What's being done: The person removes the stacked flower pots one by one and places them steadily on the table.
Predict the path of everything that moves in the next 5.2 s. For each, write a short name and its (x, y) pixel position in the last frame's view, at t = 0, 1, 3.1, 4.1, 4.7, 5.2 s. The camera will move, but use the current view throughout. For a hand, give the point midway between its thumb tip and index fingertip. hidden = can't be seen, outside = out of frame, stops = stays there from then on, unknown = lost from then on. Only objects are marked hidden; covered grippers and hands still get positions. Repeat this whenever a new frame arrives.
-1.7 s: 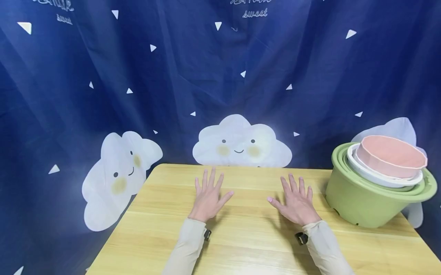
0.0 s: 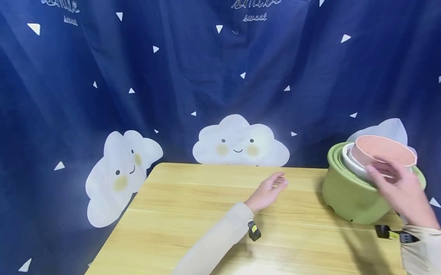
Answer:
stack of nested green and white flower pots: (364, 192) hidden (337, 188) (307, 183) (298, 183) (297, 183)
pink flower pot: (383, 155) hidden (347, 153) (315, 149) (305, 148) (304, 148)
small white faceted flower pot: (358, 163) hidden (342, 171) (311, 166) (302, 165) (302, 166)
left hand: (287, 178) (315, 177) (310, 177) (282, 173) (273, 173) (270, 163)

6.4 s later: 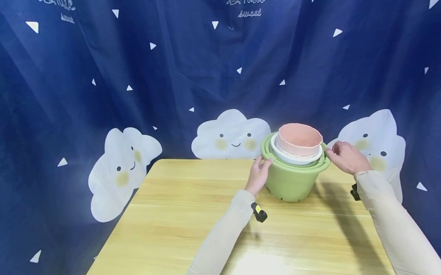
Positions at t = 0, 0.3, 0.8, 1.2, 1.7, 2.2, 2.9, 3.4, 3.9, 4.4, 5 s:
left hand: (268, 155) (268, 155) (268, 155) (268, 154) (263, 150) (266, 143) (277, 141) (290, 143) (291, 147) stops

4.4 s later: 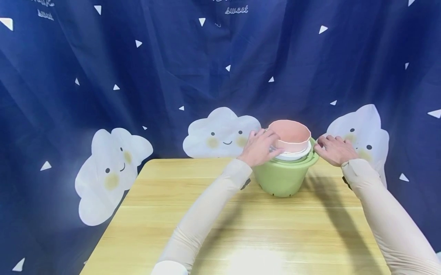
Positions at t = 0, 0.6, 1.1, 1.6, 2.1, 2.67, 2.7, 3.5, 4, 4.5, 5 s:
pink flower pot: (289, 137) (289, 137) (288, 135) (287, 132) (285, 127) (272, 121) (271, 122) (244, 121) (226, 127) (215, 136) (206, 143)
left hand: (281, 145) (280, 146) (279, 145) (279, 139) (276, 134) (265, 127) (264, 127) (239, 126) (222, 132) (211, 140) (202, 147)

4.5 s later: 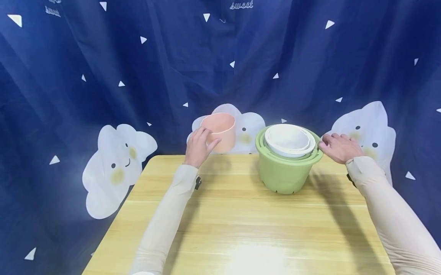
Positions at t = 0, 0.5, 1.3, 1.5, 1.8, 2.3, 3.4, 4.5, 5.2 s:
pink flower pot: (219, 133) (210, 139) (206, 152) (205, 154) (203, 157) stops
left hand: (215, 136) (206, 144) (200, 156) (198, 159) (198, 162) (198, 165) (199, 165) (212, 143) (246, 138)

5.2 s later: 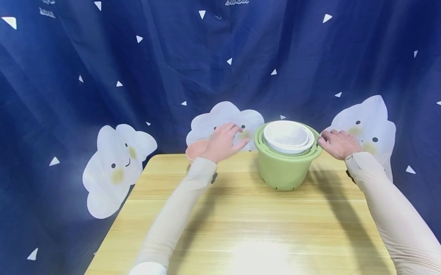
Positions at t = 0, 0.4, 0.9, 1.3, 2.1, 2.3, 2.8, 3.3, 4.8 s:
small white faceted flower pot: (286, 134) (286, 134) (286, 134) (286, 134) (287, 135) (287, 135) (287, 134) (289, 131) (287, 123)
left hand: (244, 136) (261, 138) (273, 142) (279, 144) (280, 149) (280, 148) (279, 145) (279, 141) (277, 133)

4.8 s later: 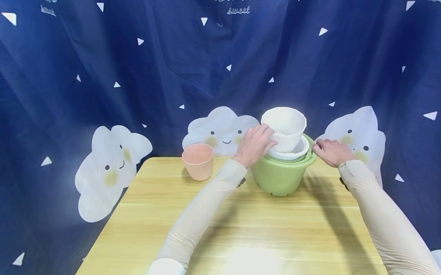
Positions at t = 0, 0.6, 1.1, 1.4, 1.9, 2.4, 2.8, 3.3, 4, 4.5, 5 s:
small white faceted flower pot: (284, 129) (280, 124) (268, 119) (259, 119) (246, 121) (238, 124) (234, 129) (233, 137) (232, 146) (232, 150) (232, 154)
left hand: (275, 138) (270, 133) (260, 128) (251, 128) (240, 129) (233, 131) (230, 134) (228, 141) (228, 150) (227, 155) (227, 160)

